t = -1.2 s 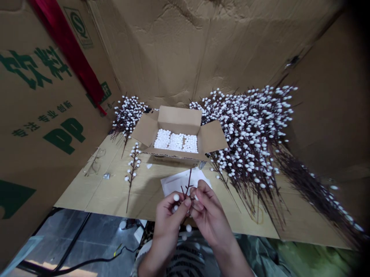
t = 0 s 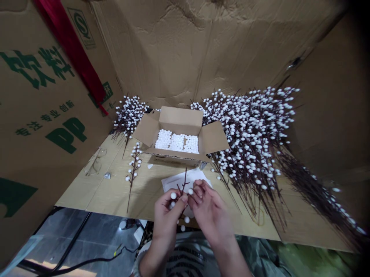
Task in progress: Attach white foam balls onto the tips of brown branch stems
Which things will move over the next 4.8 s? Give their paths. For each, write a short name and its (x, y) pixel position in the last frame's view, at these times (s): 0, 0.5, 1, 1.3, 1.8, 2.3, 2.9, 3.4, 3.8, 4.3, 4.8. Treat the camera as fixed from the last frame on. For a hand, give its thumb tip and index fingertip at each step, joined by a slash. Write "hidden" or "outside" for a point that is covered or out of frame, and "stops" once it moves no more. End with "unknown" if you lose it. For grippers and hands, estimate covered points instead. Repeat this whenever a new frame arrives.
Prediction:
brown branch with white foam balls: (181, 205) (178, 205) (176, 206) (180, 207) (182, 209) (182, 209) (168, 204) (166, 203) (163, 203) (164, 205) (178, 206)
white foam ball: (191, 192) (186, 192) (188, 194) (187, 194) (188, 196) (190, 196) (177, 188) (175, 189) (172, 193) (173, 193) (185, 198)
white foam ball: hidden (203, 195) (199, 201) (194, 202) (193, 201) (193, 200) (176, 193) (175, 195) (170, 198) (170, 198) (183, 203)
white foam ball: hidden hidden hidden hidden hidden hidden hidden hidden hidden (189, 129) (189, 189)
white foam ball: hidden hidden hidden hidden hidden hidden hidden hidden hidden (190, 123) (193, 180)
left hand: (188, 194)/(185, 200) (185, 195)/(181, 198) (183, 202)/(186, 200) (179, 203)/(185, 199) (181, 207)/(187, 203) (178, 207)/(190, 203) (172, 195)/(174, 194) (169, 194)/(170, 191) (166, 194)/(165, 198) (165, 192)/(165, 191) (179, 195)/(177, 195)
right hand: (204, 183)/(198, 183) (202, 185)/(199, 181) (199, 199)/(199, 199) (192, 203)/(195, 200) (193, 206)/(198, 204) (193, 205)/(196, 204) (200, 194)/(198, 186) (185, 139)/(182, 135) (175, 146)/(175, 142) (186, 125)/(184, 124) (191, 182)/(192, 178)

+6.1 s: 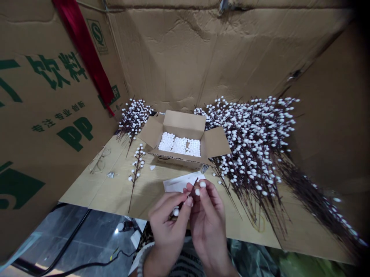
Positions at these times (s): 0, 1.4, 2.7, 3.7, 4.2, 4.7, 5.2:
brown branch with white foam balls: (182, 206) (183, 208) (192, 230) (192, 229) (205, 201) (299, 178) hidden
white foam ball: (198, 192) (192, 194) (208, 213) (206, 209) (204, 169) hidden hidden
white foam ball: (202, 185) (196, 188) (200, 202) (199, 203) (197, 175) hidden hidden
left hand: (188, 198)/(194, 196) (187, 200)/(191, 200) (209, 214)/(205, 219) (207, 209)/(200, 216) (208, 176)/(202, 177) (236, 212)/(231, 187) (235, 209)/(235, 199)
right hand: (200, 187)/(202, 184) (193, 191)/(196, 189) (202, 202)/(198, 199) (203, 203)/(199, 200) (207, 234)/(207, 229) (302, 202)/(296, 204) (313, 199)/(314, 197)

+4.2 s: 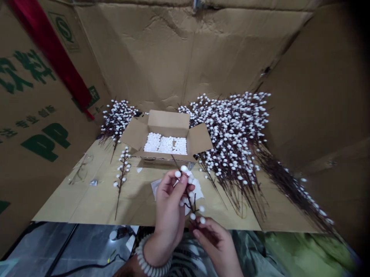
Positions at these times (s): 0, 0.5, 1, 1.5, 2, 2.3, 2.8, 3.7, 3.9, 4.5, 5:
brown branch with white foam balls: (189, 199) (273, 166) hidden hidden hidden hidden hidden hidden hidden hidden hidden
bare brown branch stem: hidden hidden hidden (298, 176) (339, 164) (277, 176) (168, 172) (154, 161) (159, 157) (173, 152) (177, 159)
small white paper scrap: hidden hidden hidden hidden hidden hidden (198, 182) (199, 195) (202, 206) (200, 191) (207, 184)
left hand: (187, 175)/(183, 177) (216, 206)/(211, 182) (215, 203)/(216, 194) (210, 201)/(209, 201) (206, 198)/(206, 200) (217, 208)/(221, 200) (164, 209)/(170, 203) (149, 203)/(157, 200) (154, 207)/(160, 202) (165, 207)/(174, 207) (172, 202)/(178, 203)
right hand: (194, 230)/(194, 226) (275, 187)/(272, 189) (285, 183)/(286, 181) (304, 179)/(304, 180) (332, 167)/(331, 165) (269, 184)/(265, 183) (199, 179)/(195, 178) (199, 193)/(202, 195) (204, 202)/(207, 206) (201, 194)/(201, 190) (209, 187)/(207, 184)

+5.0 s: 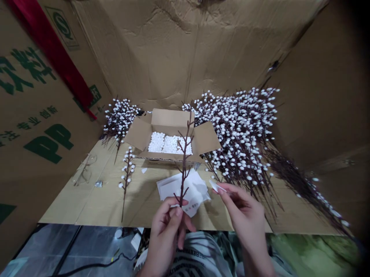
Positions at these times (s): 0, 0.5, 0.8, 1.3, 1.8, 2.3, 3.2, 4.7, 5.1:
bare brown branch stem: (184, 160) (188, 166) (198, 162) (200, 169) (195, 163) (190, 164) (173, 163) (182, 160) (187, 162)
small white paper scrap: (216, 186) (219, 185) (205, 194) (202, 199) (208, 202) (207, 204) (197, 186) (206, 194) (199, 198)
left hand: (181, 206)/(187, 207) (183, 203)/(187, 208) (186, 205)/(186, 210) (187, 209)/(186, 213) (183, 207)/(183, 213) (179, 202)/(186, 213) (169, 195)/(178, 201) (174, 204)/(180, 206) (177, 207)/(182, 209)
right hand: (219, 189)/(216, 186) (223, 188)/(220, 185) (210, 197)/(208, 196) (205, 199)/(205, 200) (210, 202)/(209, 204) (210, 209)/(205, 204) (201, 186)/(198, 188) (207, 194)/(205, 192) (205, 200)/(200, 198)

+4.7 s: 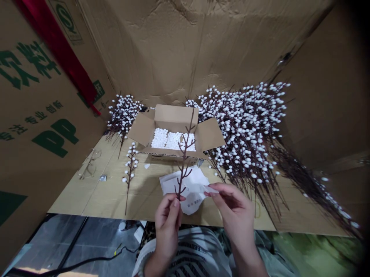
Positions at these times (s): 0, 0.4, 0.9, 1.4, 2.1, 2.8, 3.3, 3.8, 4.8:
bare brown branch stem: (185, 155) (190, 158) (190, 161) (187, 159) (191, 160) (192, 160) (193, 162) (196, 161) (198, 163)
small white paper scrap: (209, 190) (202, 194) (218, 192) (209, 185) (203, 186) (214, 185) (225, 181) (211, 181) (225, 164)
left hand: (177, 198)/(182, 201) (180, 202)/(184, 204) (177, 201)/(185, 203) (178, 204)/(189, 207) (183, 206)/(190, 207) (181, 207)/(189, 209) (183, 208)/(191, 209) (184, 209)/(192, 212) (183, 209)/(192, 213)
right hand: (210, 190)/(208, 188) (208, 195)/(203, 194) (218, 192)/(218, 189) (210, 184)/(207, 183) (203, 187)/(201, 186) (215, 187)/(215, 185) (223, 184)/(226, 181) (217, 180)/(212, 179) (227, 167)/(225, 163)

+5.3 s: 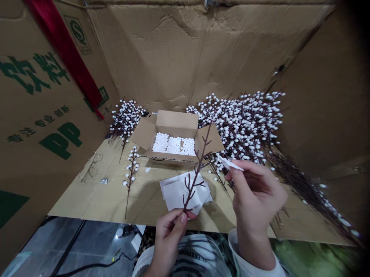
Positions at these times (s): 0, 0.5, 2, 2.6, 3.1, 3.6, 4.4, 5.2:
bare brown branch stem: (199, 167) (200, 169) (203, 182) (203, 182) (194, 172) (195, 174) stops
small white paper scrap: (230, 164) (225, 147) (232, 144) (248, 139) (237, 157) (229, 170) (226, 170) (222, 169)
left hand: (184, 213)/(193, 218) (185, 215)/(194, 219) (185, 215)/(190, 208) (185, 216)/(190, 209) (179, 215)/(180, 203) (175, 213)/(179, 207) (175, 215)/(179, 208) (175, 217)/(179, 209)
right hand: (231, 166)/(230, 163) (226, 149)/(226, 146) (246, 144)/(234, 144) (259, 141)/(249, 139) unknown

